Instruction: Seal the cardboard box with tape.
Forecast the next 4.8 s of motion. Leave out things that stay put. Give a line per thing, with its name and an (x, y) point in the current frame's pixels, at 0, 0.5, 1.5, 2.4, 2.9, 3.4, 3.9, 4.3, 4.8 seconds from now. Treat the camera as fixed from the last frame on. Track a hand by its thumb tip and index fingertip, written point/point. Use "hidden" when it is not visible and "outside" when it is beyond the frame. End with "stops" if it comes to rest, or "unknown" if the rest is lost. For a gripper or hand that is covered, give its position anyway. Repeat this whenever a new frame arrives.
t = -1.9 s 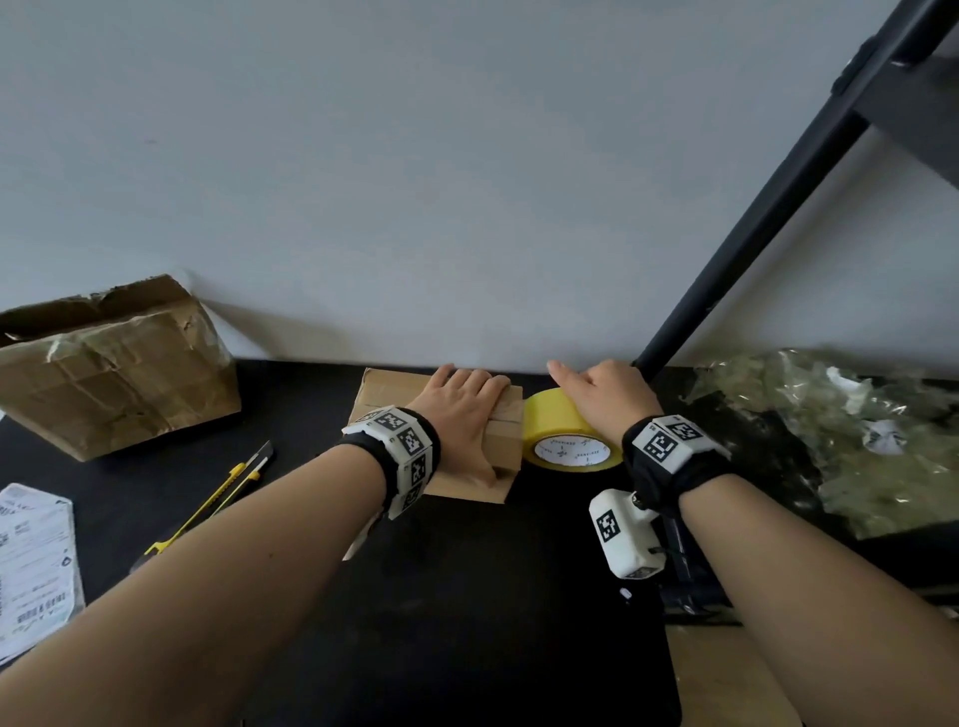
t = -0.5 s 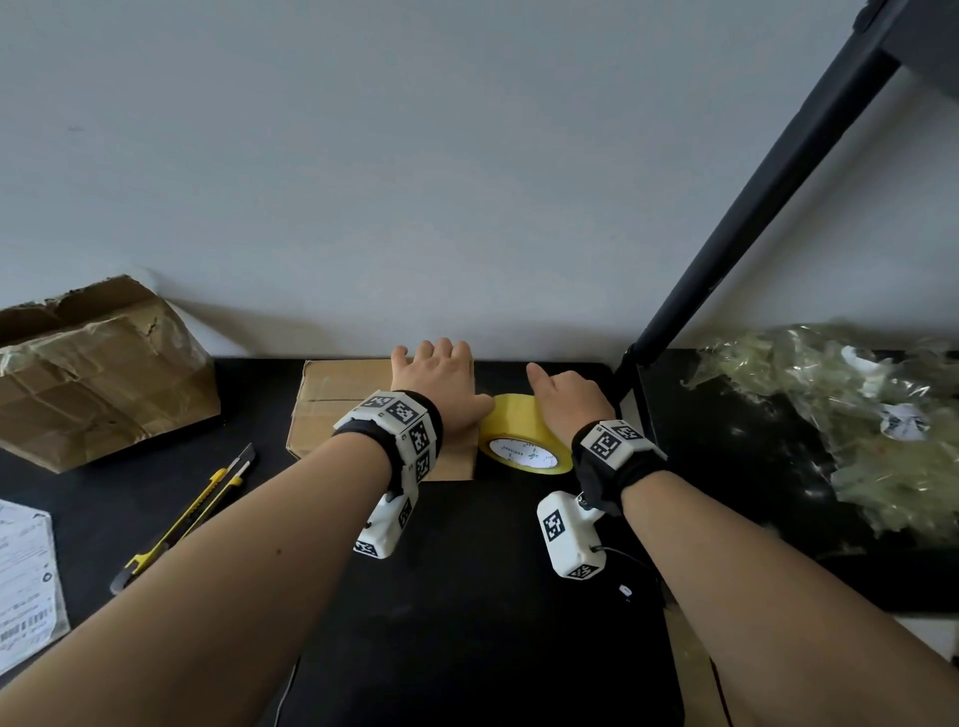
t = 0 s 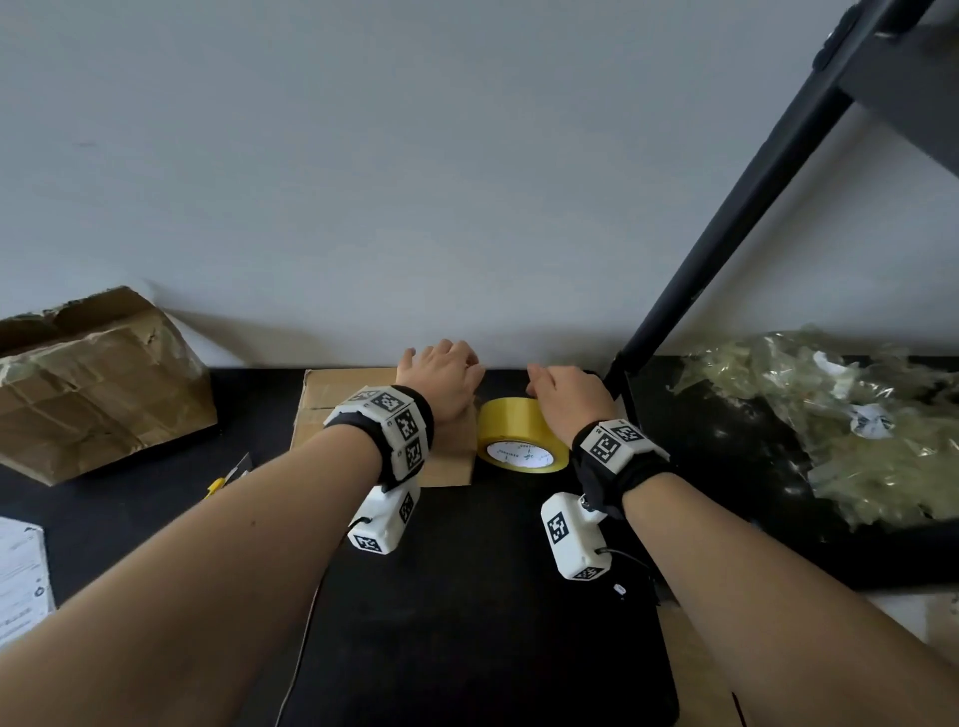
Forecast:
small closed cardboard box: (385, 426) (381, 434) (381, 434) (381, 434) (387, 432) (386, 429) (370, 428) (349, 422) (340, 418)
yellow and black utility knife: (228, 478) (225, 485) (219, 496) (460, 394) (530, 441) (513, 447) (503, 437) (503, 427) (560, 409)
left hand: (478, 362)/(472, 358) (251, 396)/(269, 371) (96, 519)/(132, 500) (399, 424)/(422, 374) (437, 474)/(479, 405) (439, 471)/(476, 403) (426, 472)/(461, 401) (414, 457)/(447, 412) (504, 412)/(506, 391)
right hand: (537, 362)/(533, 395) (322, 366)/(310, 379) (206, 536)/(210, 511) (454, 393)/(448, 351) (538, 411)/(518, 393) (517, 424)/(496, 417) (521, 422)/(514, 394) (517, 401)/(501, 398) (545, 371)/(556, 411)

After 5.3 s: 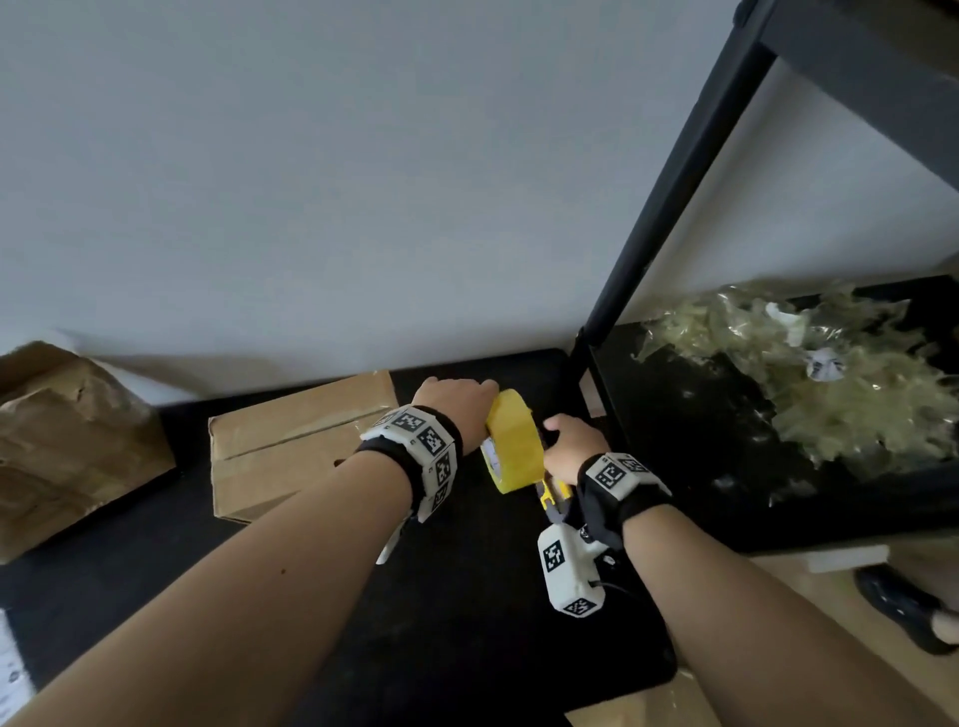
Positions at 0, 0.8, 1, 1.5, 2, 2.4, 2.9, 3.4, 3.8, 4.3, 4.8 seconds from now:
small closed cardboard box: (303, 445) (321, 454) (316, 454) (300, 466) (329, 470) (329, 485) stops
yellow tape roll: (511, 441) (485, 452) (450, 442) (430, 427) (399, 412) (319, 402) (253, 398) (235, 387) (228, 392) (200, 394) (182, 401)
yellow and black utility knife: (551, 495) hidden hidden hidden (470, 595) stops
left hand: (487, 413)/(489, 398) (362, 480)/(368, 373) (353, 470)/(321, 383) (328, 488)/(291, 385) (333, 445)/(278, 383) (298, 397)/(293, 346) (216, 349)/(230, 302) (186, 353)/(209, 323) (181, 355)/(207, 324) (183, 367)/(194, 361) (169, 367)/(186, 370)
right hand: (554, 453)/(548, 418) (468, 455)/(488, 377) (428, 448)/(447, 367) (431, 438)/(428, 377) (401, 424)/(397, 360) (303, 406)/(313, 340) (247, 339)/(261, 334) (259, 369)/(241, 328) (262, 359)/(233, 350) (226, 328)/(188, 311) (165, 324)/(148, 307)

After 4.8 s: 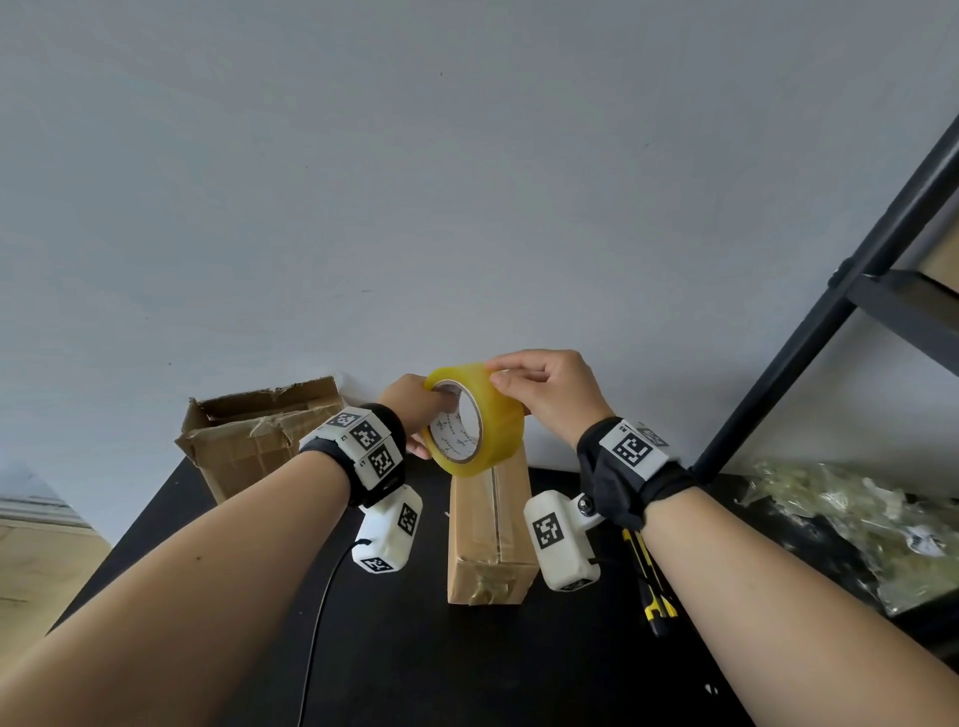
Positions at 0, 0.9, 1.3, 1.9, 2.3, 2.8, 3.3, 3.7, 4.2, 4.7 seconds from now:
yellow tape roll: (472, 420) (465, 399) (464, 391) (466, 388) (454, 386) (454, 381) (454, 378) (458, 379) (455, 390) (449, 397)
left hand: (453, 403)/(452, 409) (430, 373)/(454, 368) (425, 362)/(448, 335) (425, 359)/(449, 330) (427, 364)/(438, 367) (437, 369)/(435, 373) (438, 364)/(435, 368) (441, 368)/(437, 370) (439, 376)/(435, 379) (447, 390)/(445, 363)
right hand: (491, 373)/(483, 363) (470, 356)/(478, 355) (454, 394)/(465, 373) (462, 405)/(458, 383) (463, 379)/(465, 336) (445, 354)/(446, 336) (449, 348)/(454, 337) (453, 351)/(455, 336) (449, 361)/(454, 349) (447, 369)/(450, 359)

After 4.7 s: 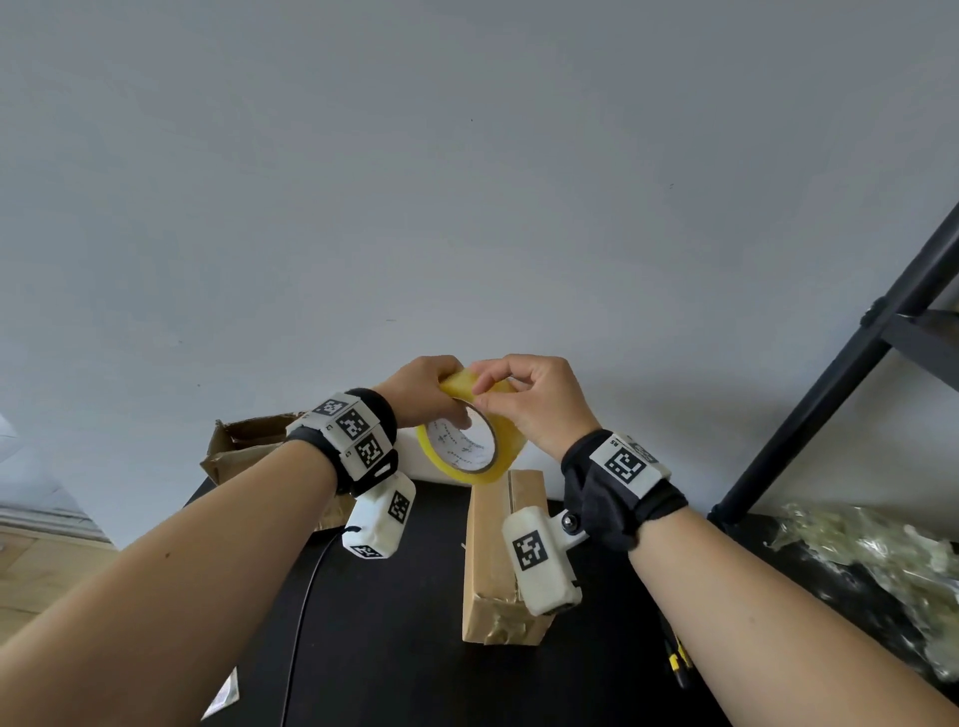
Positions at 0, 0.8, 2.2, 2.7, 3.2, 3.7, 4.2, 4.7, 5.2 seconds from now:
yellow tape roll: (470, 429) (462, 416) (471, 409) (463, 420) (453, 434) (445, 432) (438, 441) (434, 441) (433, 450)
left hand: (468, 421)/(466, 394) (467, 411)/(467, 373) (479, 404)/(473, 373) (474, 417)/(466, 383) (464, 427)/(456, 395) (453, 425)/(448, 399) (432, 425)/(443, 414) (421, 420)/(438, 414) (430, 433)/(453, 419)
right hand: (469, 401)/(473, 392) (503, 409)/(503, 406) (492, 383)/(505, 383) (499, 395)/(497, 382) (491, 406)/(485, 398) (478, 397)/(475, 379) (464, 385)/(443, 379) (462, 391)/(447, 391) (457, 404)/(454, 414)

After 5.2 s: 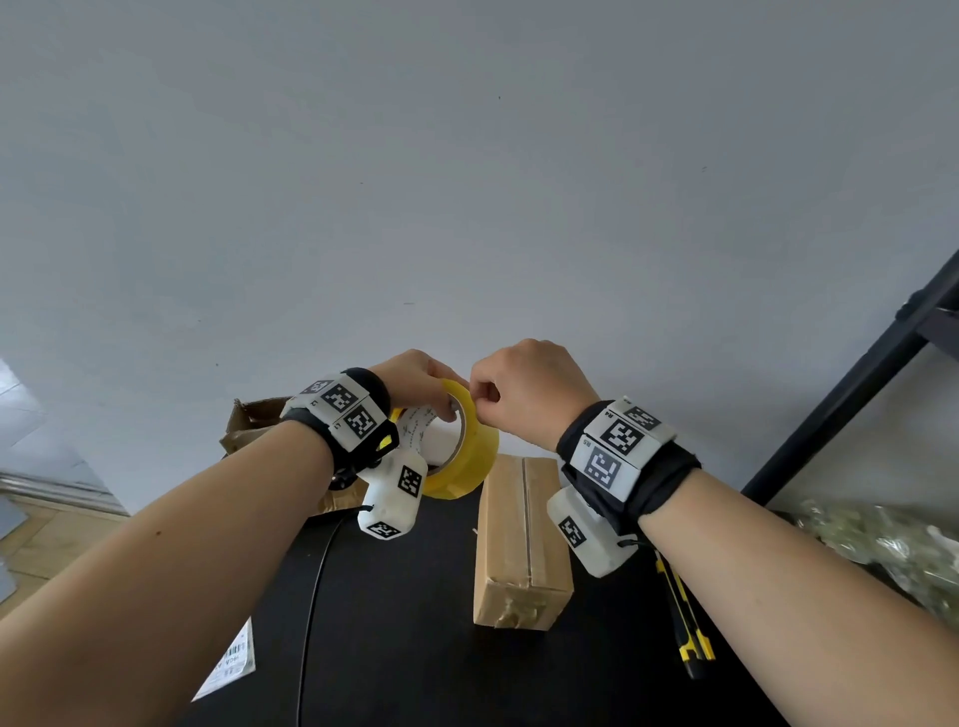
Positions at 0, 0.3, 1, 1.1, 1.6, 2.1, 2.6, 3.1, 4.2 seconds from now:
yellow tape roll: (451, 439) (455, 447) (458, 447) (457, 446) (455, 428) (467, 416) (472, 415) (474, 410) (527, 455)
left hand: (447, 422)/(470, 408) (452, 426)/(477, 407) (451, 426)/(475, 411) (451, 427)/(475, 413) (454, 419)/(467, 380) (467, 416)/(474, 363) (464, 418)/(471, 363) (467, 415)/(469, 358) (472, 427)/(475, 416)
right hand: (477, 394)/(473, 404) (484, 407)/(485, 416) (488, 397)/(481, 407) (488, 396)/(483, 409) (511, 392)/(502, 397) (493, 397)/(508, 403) (517, 379)/(525, 391) (546, 380)/(540, 388) (528, 469)/(535, 432)

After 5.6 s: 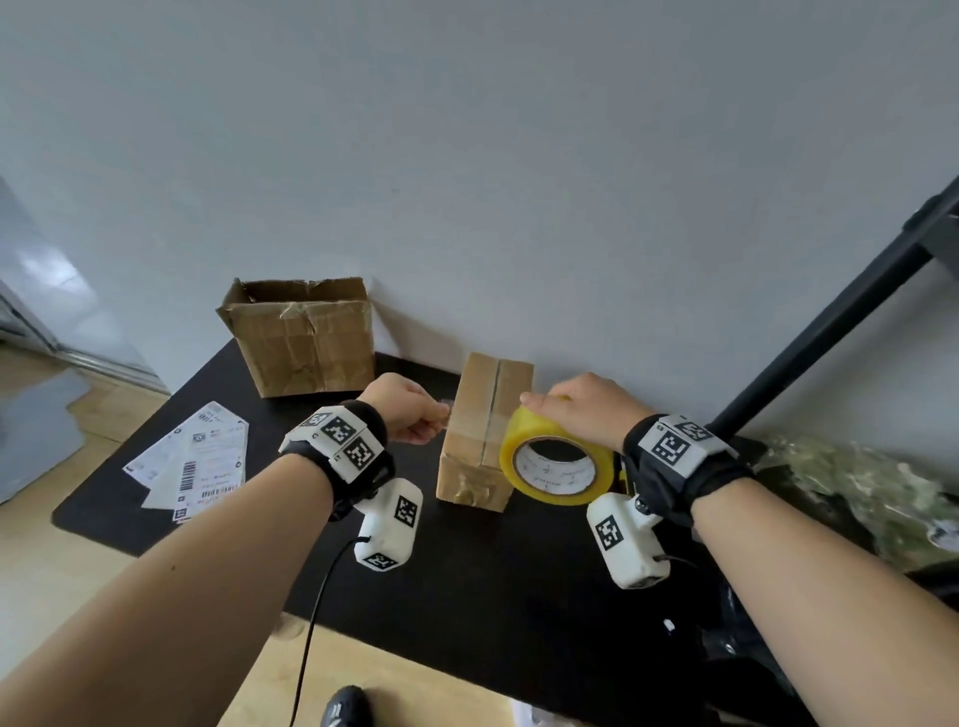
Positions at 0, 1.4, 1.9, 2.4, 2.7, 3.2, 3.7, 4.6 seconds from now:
yellow tape roll: (557, 454) (573, 488) (571, 492) (567, 495) (568, 494) (569, 494) (568, 497) (577, 515)
left hand: (446, 413)/(441, 420) (433, 433)/(414, 444) (436, 438)/(416, 447) (439, 444)/(425, 460) (439, 463)/(419, 468) (465, 443)/(446, 454) (484, 453)/(456, 448) (484, 451)/(455, 450)
right hand: (516, 392)/(567, 421) (512, 453)/(570, 452) (507, 456)/(569, 457) (502, 460)/(562, 457) (503, 460)/(563, 455) (504, 461)/(565, 461) (541, 451)/(585, 481) (529, 467)/(581, 498)

